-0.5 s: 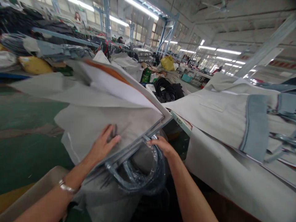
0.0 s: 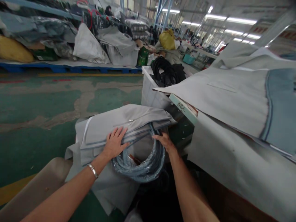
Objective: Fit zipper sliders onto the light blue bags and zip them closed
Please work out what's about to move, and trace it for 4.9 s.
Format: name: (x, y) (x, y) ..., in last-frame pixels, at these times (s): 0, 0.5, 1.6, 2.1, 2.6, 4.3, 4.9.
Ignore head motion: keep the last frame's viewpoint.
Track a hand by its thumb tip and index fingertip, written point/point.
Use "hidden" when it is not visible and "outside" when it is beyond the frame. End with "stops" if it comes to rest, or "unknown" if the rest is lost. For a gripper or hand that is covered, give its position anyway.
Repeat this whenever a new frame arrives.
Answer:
left hand: (127, 141)/(126, 129) (134, 148)/(131, 136) unknown

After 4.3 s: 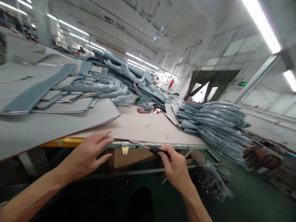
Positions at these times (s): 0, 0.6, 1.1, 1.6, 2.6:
small black piece with pink tabs: (156, 152) (172, 177) (213, 178) (206, 155) (193, 142)
right hand: (160, 151)/(158, 151) (179, 178)/(172, 175) (212, 178)/(210, 178) (208, 158)/(205, 156) (192, 140)/(191, 140)

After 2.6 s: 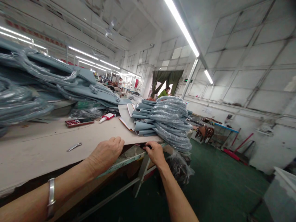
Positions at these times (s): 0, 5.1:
beige table cover sheet: (65, 148) (41, 166)

